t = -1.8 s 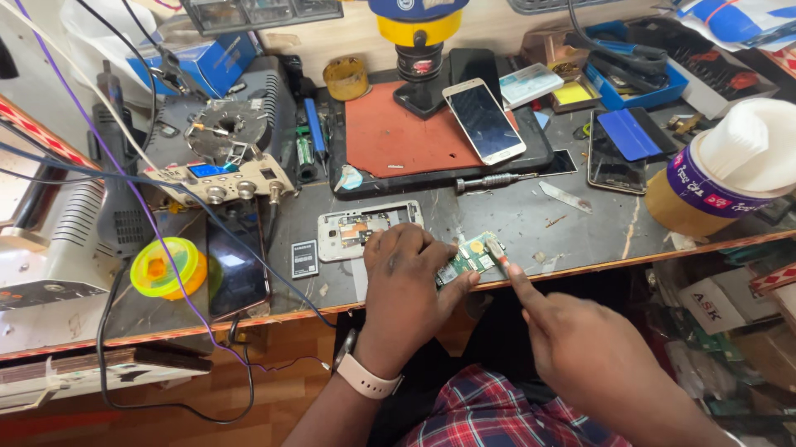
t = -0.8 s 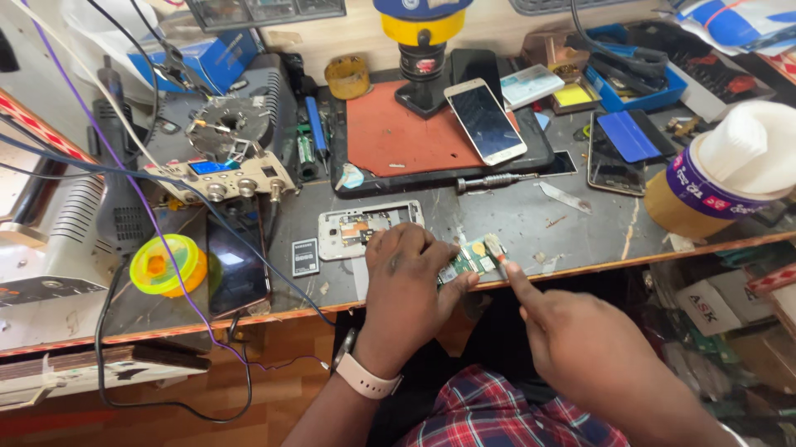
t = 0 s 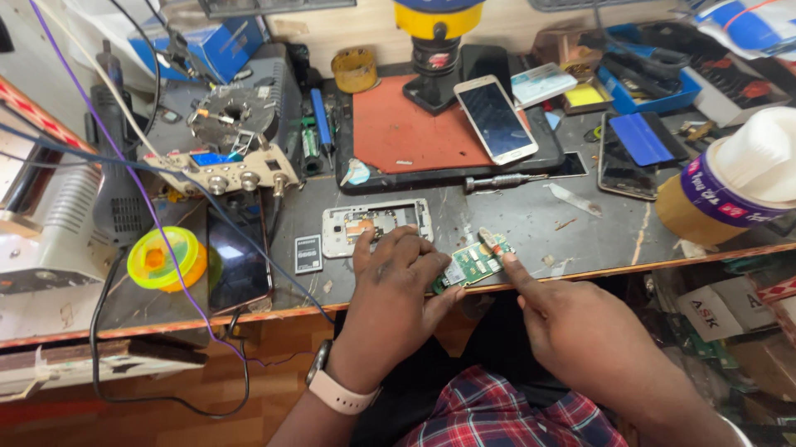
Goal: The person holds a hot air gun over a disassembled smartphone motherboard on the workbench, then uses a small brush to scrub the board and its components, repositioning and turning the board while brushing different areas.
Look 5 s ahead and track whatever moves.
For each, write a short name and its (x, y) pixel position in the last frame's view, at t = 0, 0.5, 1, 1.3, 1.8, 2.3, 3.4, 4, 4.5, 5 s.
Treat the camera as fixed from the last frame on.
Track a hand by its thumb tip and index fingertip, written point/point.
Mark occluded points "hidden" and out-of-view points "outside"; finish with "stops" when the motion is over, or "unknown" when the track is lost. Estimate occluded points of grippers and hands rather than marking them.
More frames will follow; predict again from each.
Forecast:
green phone motherboard: (470, 264) (479, 263) (475, 259) (470, 237) (456, 235) (463, 234) (439, 260) (462, 243) (471, 251) (470, 242)
white and orange toothbrush: (500, 252) (487, 282) (504, 269) (520, 277) (467, 296) (501, 276) (454, 257) (530, 222) (533, 261) (467, 265)
left hand: (462, 296)/(447, 259) (460, 296)/(446, 263) (454, 294)/(444, 259) (434, 254)/(430, 247) (424, 243)/(422, 241) (432, 246)/(426, 241) (427, 254)/(419, 265) (441, 258)/(434, 244) (455, 288)/(437, 253) (447, 283)/(437, 254)
right hand: (522, 314)/(500, 256) (518, 342)/(494, 277) (518, 323)/(502, 258) (542, 339)/(528, 271) (495, 360)/(471, 295) (516, 331)/(506, 260) (454, 262)/(448, 241) (505, 222)/(517, 207) (535, 301)/(532, 249) (493, 335)/(475, 260)

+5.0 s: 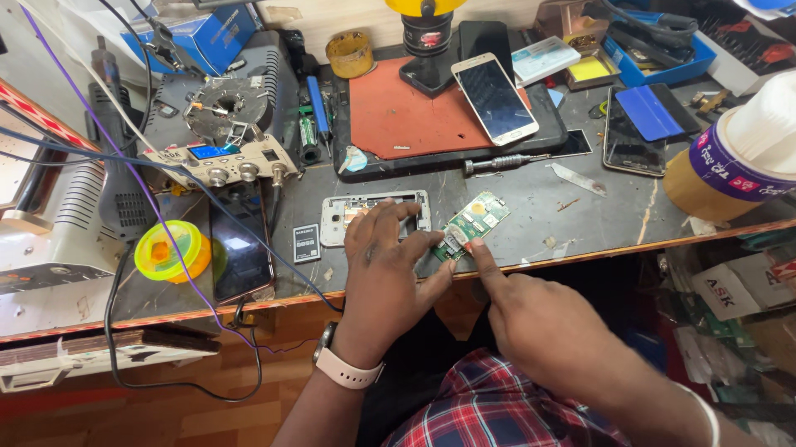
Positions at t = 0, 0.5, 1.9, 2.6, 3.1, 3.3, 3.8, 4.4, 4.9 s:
white and orange toothbrush: (470, 248) (481, 234) (475, 239) (488, 231) (498, 232) (495, 231) (500, 246) (513, 237) (497, 244)
left hand: (449, 267)/(438, 238) (457, 259)/(437, 237) (457, 258)/(438, 238) (457, 257)/(438, 239) (456, 257)/(438, 239) (454, 258)/(437, 237) (464, 258)/(435, 235) (459, 256)/(444, 225) (452, 254)/(443, 224)
right hand: (497, 318)/(478, 243) (505, 303)/(489, 229) (500, 291)/(484, 221) (511, 293)/(495, 226) (518, 283)/(502, 215) (517, 286)/(500, 219) (522, 308)/(511, 236) (535, 295)/(526, 228) (518, 298)/(502, 229)

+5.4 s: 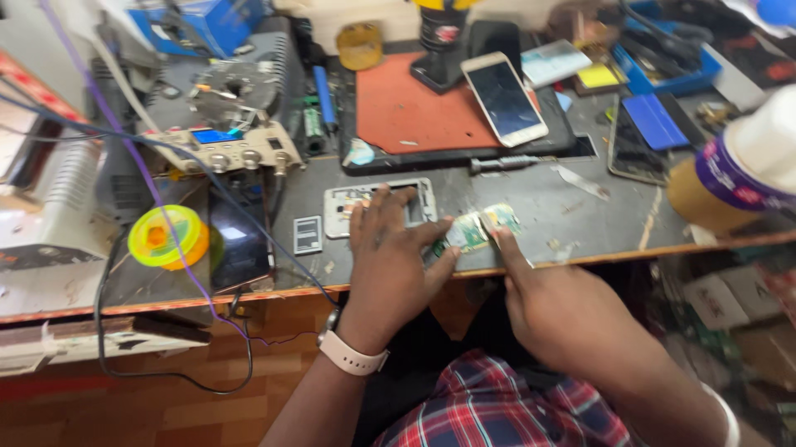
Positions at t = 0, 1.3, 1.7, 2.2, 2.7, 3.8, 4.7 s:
white and orange toothbrush: (494, 233) (513, 231) (515, 231) (528, 248) (518, 226) (465, 263) (466, 254)
left hand: (455, 254)/(447, 224) (453, 254)/(447, 224) (454, 253)/(448, 222) (453, 252)/(447, 223) (454, 255)/(448, 223) (442, 259)/(447, 223) (435, 246)/(446, 221)
right hand: (517, 294)/(507, 228) (531, 289)/(525, 240) (532, 280)/(526, 231) (540, 292)/(534, 235) (536, 278)/(527, 226) (487, 317)/(481, 257) (481, 309)/(472, 251)

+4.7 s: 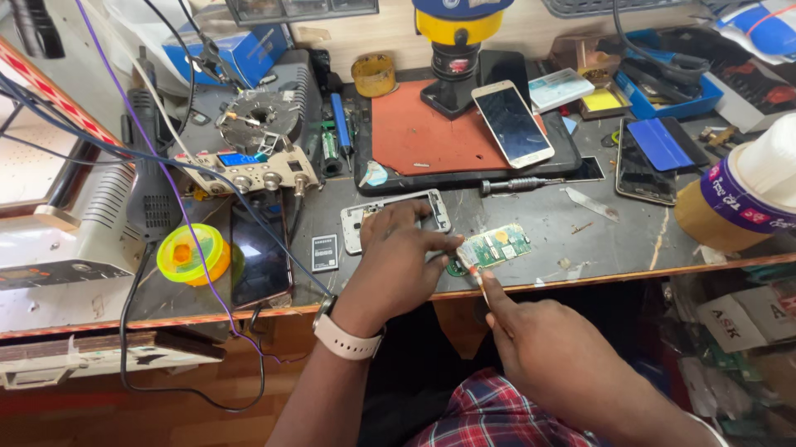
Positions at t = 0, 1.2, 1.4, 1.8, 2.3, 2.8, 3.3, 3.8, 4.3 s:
white and orange toothbrush: (476, 273) (470, 262) (478, 271) (496, 251) (489, 274) (489, 263) (498, 257) (496, 266) (511, 249)
left hand: (446, 266)/(457, 241) (446, 262)/(443, 218) (447, 262)/(446, 226) (445, 264)/(454, 241) (441, 264)/(456, 242) stops
right hand: (492, 328)/(482, 270) (494, 317)/(484, 264) (502, 315)/(492, 262) (511, 311)/(501, 256) (509, 318)/(499, 259) (509, 317)/(501, 263) (517, 312)/(508, 257) (521, 310)/(505, 255) (530, 304)/(517, 250)

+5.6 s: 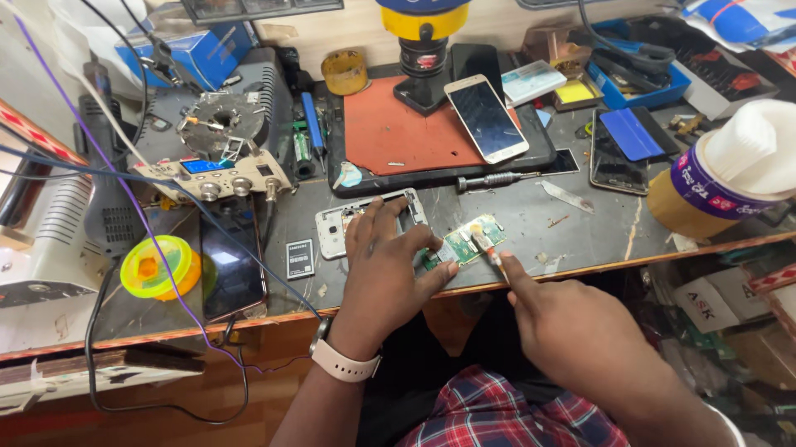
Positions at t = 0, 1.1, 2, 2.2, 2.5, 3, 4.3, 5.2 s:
white and orange toothbrush: (494, 257) (509, 245) (485, 240) (468, 265) (465, 264) (469, 251) (507, 258) (550, 246)
left hand: (451, 271)/(431, 247) (449, 272)/(433, 247) (448, 271)/(434, 247) (448, 271)/(433, 247) (448, 271)/(434, 244) (441, 272)/(434, 245) (436, 276)/(433, 247) (435, 277)/(429, 245)
right hand: (512, 312)/(501, 255) (524, 293)/(518, 244) (492, 292)/(492, 242) (487, 306)/(485, 255) (485, 306)/(482, 255) (480, 304)/(476, 251) (526, 305)/(517, 255) (563, 288)/(556, 235)

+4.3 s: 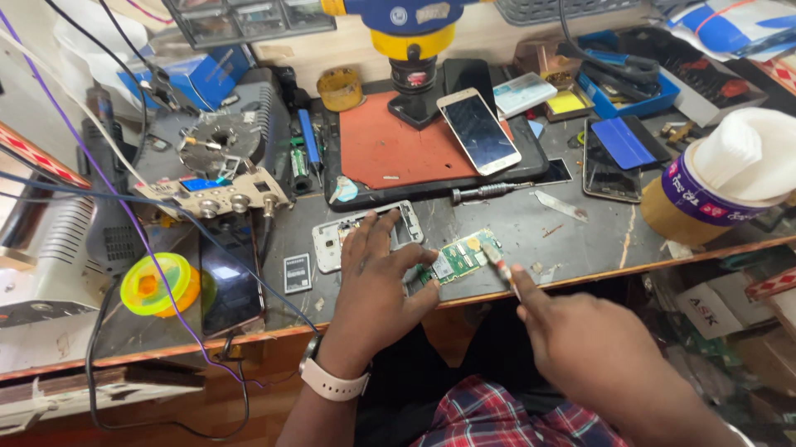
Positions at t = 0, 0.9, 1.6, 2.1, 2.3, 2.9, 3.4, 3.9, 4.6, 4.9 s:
green phone motherboard: (459, 258) (459, 258) (466, 254) (470, 261) (469, 259) (472, 281) (465, 277) (467, 276) (453, 254) (454, 253)
white and orange toothbrush: (504, 268) (544, 255) (460, 286) (458, 283) (453, 283) (487, 256) (529, 241) (530, 242) (509, 248) (487, 249)
opened white phone frame: (367, 236) (367, 236) (369, 234) (367, 240) (367, 240) (367, 240) (367, 240) (363, 241) (345, 249) (344, 248)
left hand: (434, 287)/(429, 258) (433, 289)/(426, 257) (436, 283)/(425, 257) (437, 286)/(419, 263) (435, 284)/(419, 264) (434, 286)/(437, 262) (462, 316)/(445, 278) (469, 305)/(460, 257) (464, 274)/(445, 244) (466, 270)/(449, 246)
right hand: (524, 315)/(514, 265) (558, 297)/(549, 244) (484, 331)/(467, 269) (478, 334)/(465, 269) (474, 334)/(456, 268) (497, 307)/(491, 242) (541, 274)/(533, 228) (536, 271)/(539, 229) (517, 298)/(505, 230) (502, 293)/(486, 238)

